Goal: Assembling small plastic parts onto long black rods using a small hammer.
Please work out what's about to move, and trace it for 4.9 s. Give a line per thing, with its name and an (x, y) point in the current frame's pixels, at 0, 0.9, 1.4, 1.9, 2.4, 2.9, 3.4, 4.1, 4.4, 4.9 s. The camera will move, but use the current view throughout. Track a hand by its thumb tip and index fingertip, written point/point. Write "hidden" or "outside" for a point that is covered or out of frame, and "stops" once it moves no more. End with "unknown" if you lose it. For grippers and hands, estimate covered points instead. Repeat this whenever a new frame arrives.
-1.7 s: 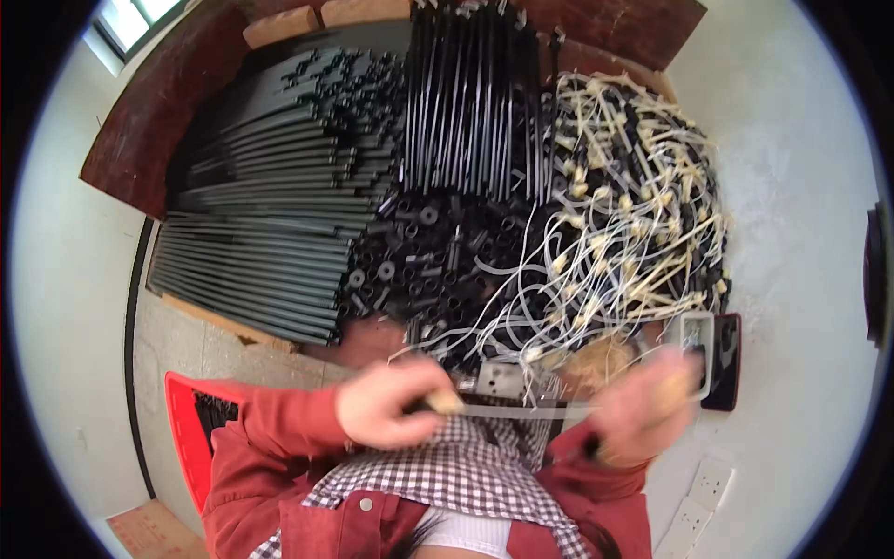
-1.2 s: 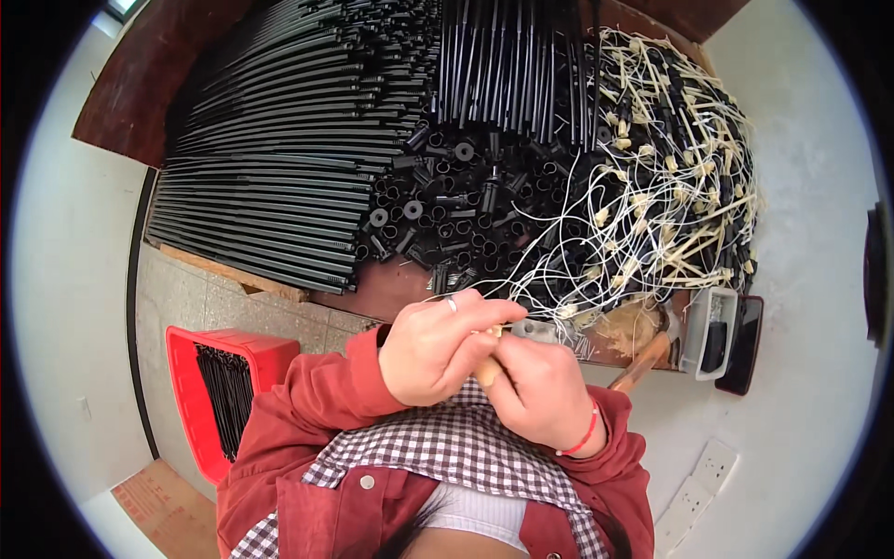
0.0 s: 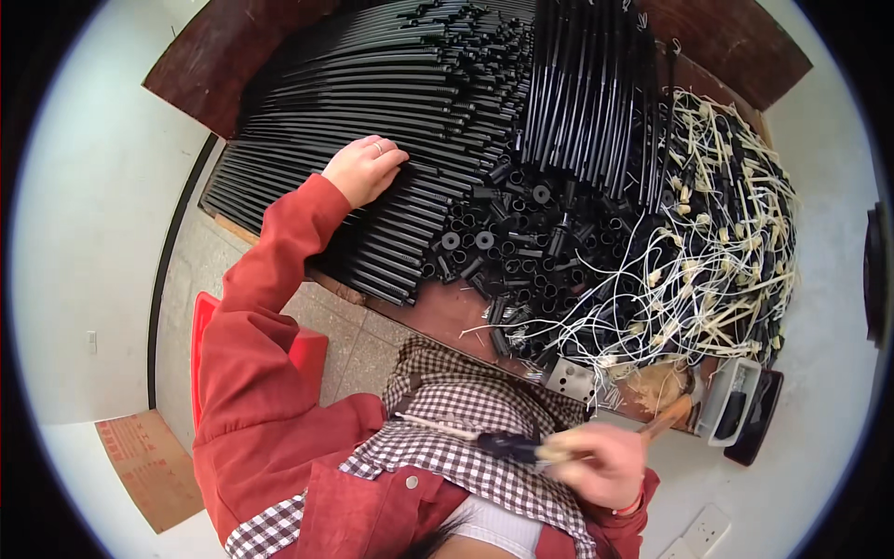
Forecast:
small wooden-handled hammer: (670, 412) (670, 412) (670, 412) (670, 412) (670, 412) (670, 412) (670, 412) (670, 412) (670, 412) (672, 431)
long black rod: hidden (416, 293) (447, 402) (397, 377) (399, 377) (395, 404) (357, 386) (452, 364) (456, 373) (459, 367)
cream plastic insert with cord and black collar: (496, 443) (641, 429) (542, 412) hidden hidden hidden hidden hidden hidden hidden
black plastic end cap: hidden hidden hidden hidden (529, 381) (505, 416) (443, 383) (584, 381) (582, 382) (576, 384)
left hand: (393, 169)/(405, 156) (493, 351)/(523, 340) (516, 419)/(545, 385) (419, 390)/(420, 375) (425, 389)/(418, 377) (425, 428)/(414, 418) (382, 393)/(373, 398) (500, 377)/(500, 364) (499, 383)/(502, 370) (499, 370)/(505, 357)
right hand: (546, 474)/(551, 451) (692, 480)/(703, 440) (537, 426)/(552, 389) (510, 365)/(515, 343) (508, 392)/(515, 369) (476, 424)/(501, 413) (485, 335)/(489, 326) (596, 389)/(600, 379) (594, 389)/(597, 374) (645, 443)/(677, 432)

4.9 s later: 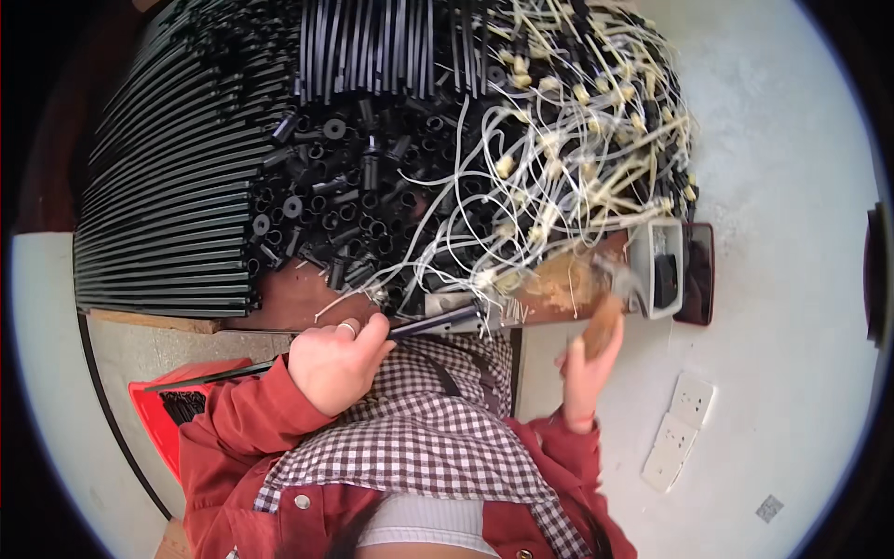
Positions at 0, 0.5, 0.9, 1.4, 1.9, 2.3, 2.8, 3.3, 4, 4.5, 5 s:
small wooden-handled hammer: (605, 316) (564, 352) (568, 320) (570, 331) stops
long black rod: (332, 352) (321, 355) (353, 399) (475, 201) outside hidden hidden hidden hidden hidden hidden
cream plastic insert with cord and black collar: hidden hidden hidden hidden (593, 243) (471, 218) (372, 412) (384, 333) (391, 378) (408, 408) (422, 383)
black plastic end cap: (465, 314) (466, 316) (506, 400) (595, 63) hidden hidden hidden hidden hidden hidden hidden
left hand: (375, 336)/(373, 321) (372, 338)/(366, 325) (406, 391)/(416, 346) (341, 386)/(349, 393) (463, 54)/(441, 25) (463, 154)/(477, 114) (400, 425)/(435, 397) (417, 333)/(423, 288) (433, 389)/(437, 376) (432, 440)/(427, 409) (211, 144)/(219, 124)
right hand: (581, 340)/(611, 314) (548, 393)/(555, 361) (555, 350)/(585, 306) (598, 239)/(592, 219) (602, 287)/(597, 263) (519, 288)/(496, 259) (536, 309)/(473, 316) (415, 349)/(421, 342) (461, 343)/(479, 348) (451, 418)/(430, 404) (501, 399)/(503, 359)

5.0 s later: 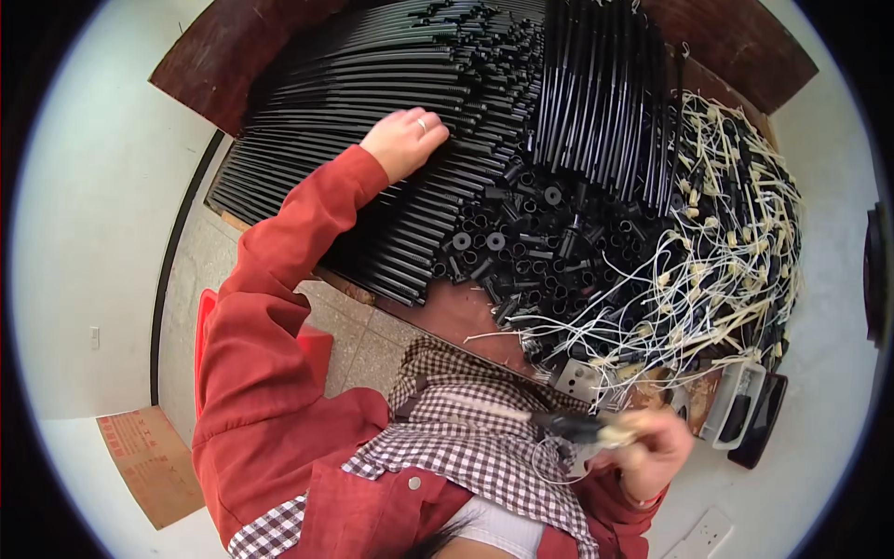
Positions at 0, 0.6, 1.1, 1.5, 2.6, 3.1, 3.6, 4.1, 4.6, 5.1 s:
long black rod: hidden (452, 263) (454, 381) (468, 387) (456, 388) (401, 383) (383, 370) (407, 408) (389, 393) (461, 372)
cream plastic insert with cord and black collar: (552, 422) (650, 411) (628, 391) (631, 403) (554, 420) hidden hidden hidden hidden hidden
black plastic end cap: hidden hidden hidden hidden hidden hidden (484, 292) (512, 406) (490, 392) (593, 383)
left hand: (431, 149)/(448, 137) (511, 315)/(554, 311) (513, 402)/(556, 368) (522, 409)/(567, 366) (528, 428)/(565, 400) (424, 400)/(434, 384) (419, 374)/(419, 355) (445, 422)/(435, 411) (419, 403)/(416, 396) (513, 381)/(506, 374)
right hand: (604, 454)/(621, 424) (714, 470)/(711, 437) (683, 397)/(681, 380) (689, 402)/(691, 384) (551, 432)/(575, 393) (495, 331)/(509, 321) (491, 308)/(495, 300) (502, 396)/(500, 385) (492, 314)/(489, 310) (611, 394)/(618, 389)

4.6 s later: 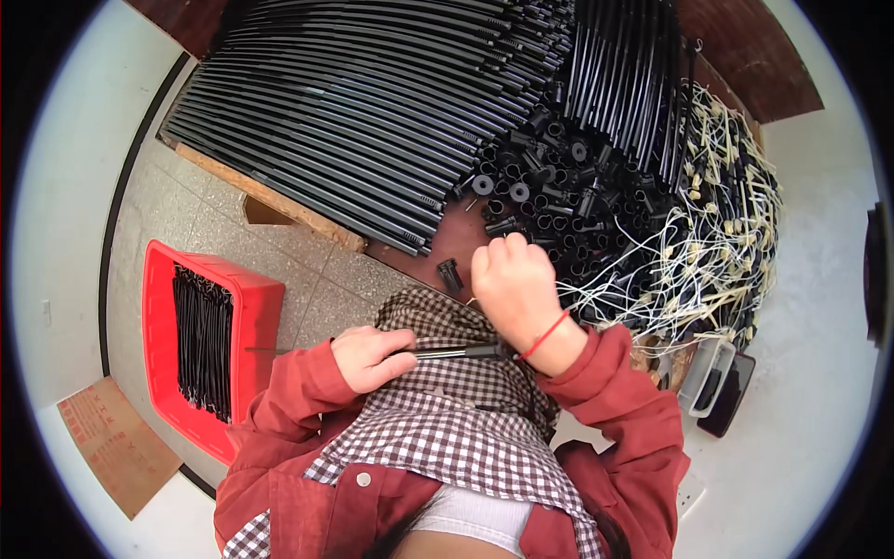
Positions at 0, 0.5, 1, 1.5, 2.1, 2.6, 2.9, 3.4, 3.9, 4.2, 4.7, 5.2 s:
small wooden-handled hammer: (649, 380) (649, 380) (649, 380) (631, 399) (652, 411) (649, 393) stops
long black rod: (374, 355) (464, 331) (472, 344) (463, 328) (476, 327) (612, 305) (667, 209) (683, 91) hidden hidden hidden hidden
cream plastic insert with cord and black collar: hidden hidden hidden hidden hidden hidden (737, 308) (741, 330) (734, 26) outside (645, 441) (588, 439)
black plastic end cap: (487, 351) (596, 343) (598, 342) (588, 347) (594, 361) (765, 270) (779, 131) hidden hidden hidden hidden hidden
left hand: (410, 365)/(404, 357) (517, 339)/(511, 332) (522, 347)/(517, 340) (519, 338)/(511, 329) (522, 354)/(530, 332) (425, 360)/(421, 359) (554, 340)/(549, 356) (674, 138)/(655, 122) unknown
right hand: (493, 266)/(491, 261) (610, 355)/(617, 350) (603, 353)/(608, 339) (606, 406)/(636, 387) (648, 415)/(651, 400) (741, 306)/(736, 294) (756, 319)/(757, 307) (694, 349)/(695, 362) (605, 359)/(651, 285) (448, 469)/(449, 486) (864, 215)/(865, 205) (772, 201)/(767, 181)

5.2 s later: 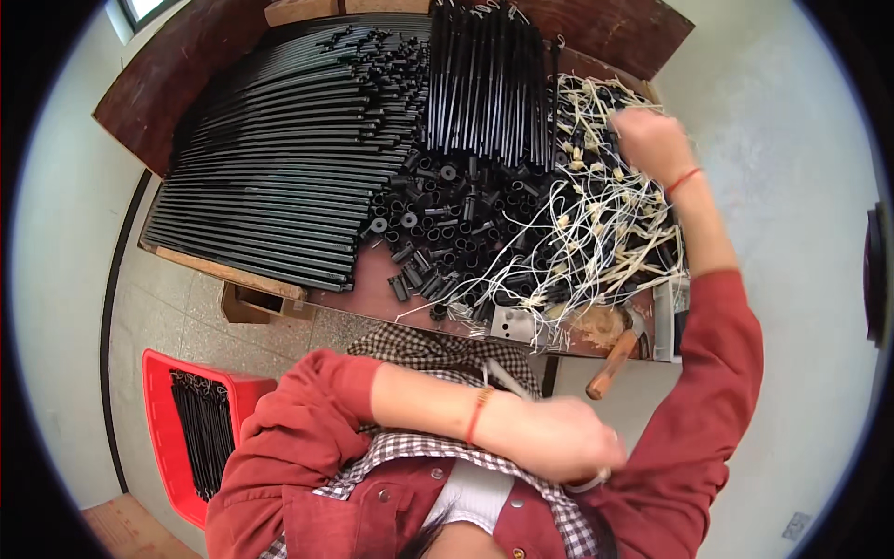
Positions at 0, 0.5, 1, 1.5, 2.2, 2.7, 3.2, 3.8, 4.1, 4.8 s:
long black rod: hidden hidden hidden hidden hidden (275, 145) (362, 176) (407, 360) (390, 362) (347, 375)
cream plastic insert with cord and black collar: (538, 405) (384, 355) (426, 336) (424, 334) (455, 396) (543, 305) (626, 314) (497, 338) hidden hidden
left hand: (580, 464)/(588, 453) (432, 357)/(440, 349) (443, 325)/(466, 302) (462, 342)/(469, 322) (441, 370)/(446, 347) (325, 163)/(330, 144) (415, 208)/(428, 185) (471, 375)/(488, 334) (408, 387)/(412, 361) (358, 379)/(351, 371)
right hand: (636, 126)/(623, 113) (525, 308)/(493, 310) (456, 359)/(453, 349) (493, 342)/(506, 343) (482, 400)/(474, 388) (639, 319)/(634, 316) (730, 369)/(716, 343) (500, 342)/(500, 313) (480, 346)/(477, 318) (435, 328)/(421, 304)

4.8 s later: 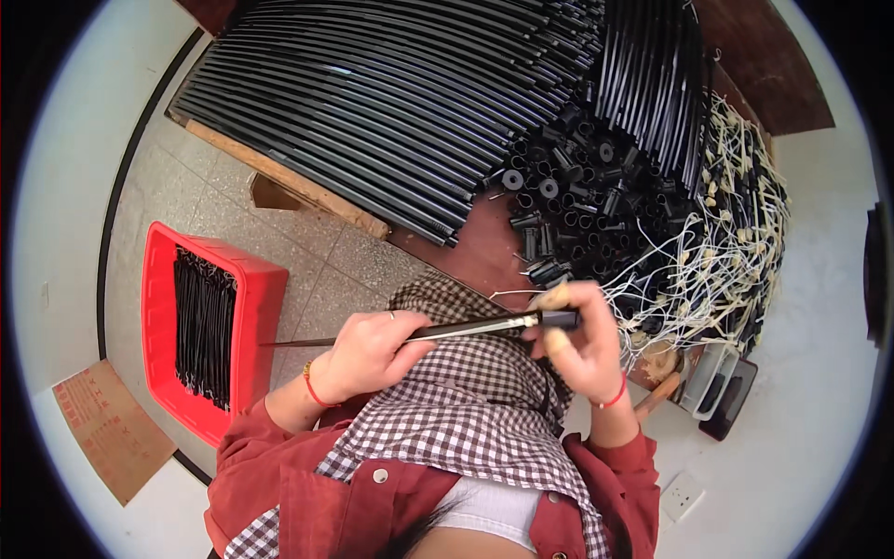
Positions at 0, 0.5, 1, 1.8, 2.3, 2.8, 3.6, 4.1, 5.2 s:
small wooden-handled hammer: (662, 391) (662, 391) (662, 391) (662, 391) (662, 391) (641, 460) (669, 381) stops
long black rod: (412, 335) (451, 374) (344, 319) (484, 318) (486, 330) (490, 314) (661, 361) (718, 114) hidden
cream plastic insert with cord and black collar: hidden hidden hidden hidden hidden hidden hidden (742, 302) (589, 332)
black plastic end cap: (559, 319) (610, 387) (472, 272) (613, 342) (609, 339) (608, 341) (781, 357) hidden hidden
left hand: (424, 343)/(418, 331) (458, 386)/(441, 371) (375, 324)/(357, 324) (540, 336)/(535, 325) (540, 341)/(538, 330) (538, 330)/(536, 319) (517, 367)/(523, 346) (676, 171)/(668, 172) (604, 351)/(649, 318)
right hand: (548, 329)/(548, 302) (538, 396)/(577, 366) (495, 208)/(497, 203) (630, 359)/(638, 357) (634, 378)/(660, 355) (624, 428)/(636, 402) (750, 366)/(755, 336) (737, 313)/(766, 287) (599, 366)/(593, 362)

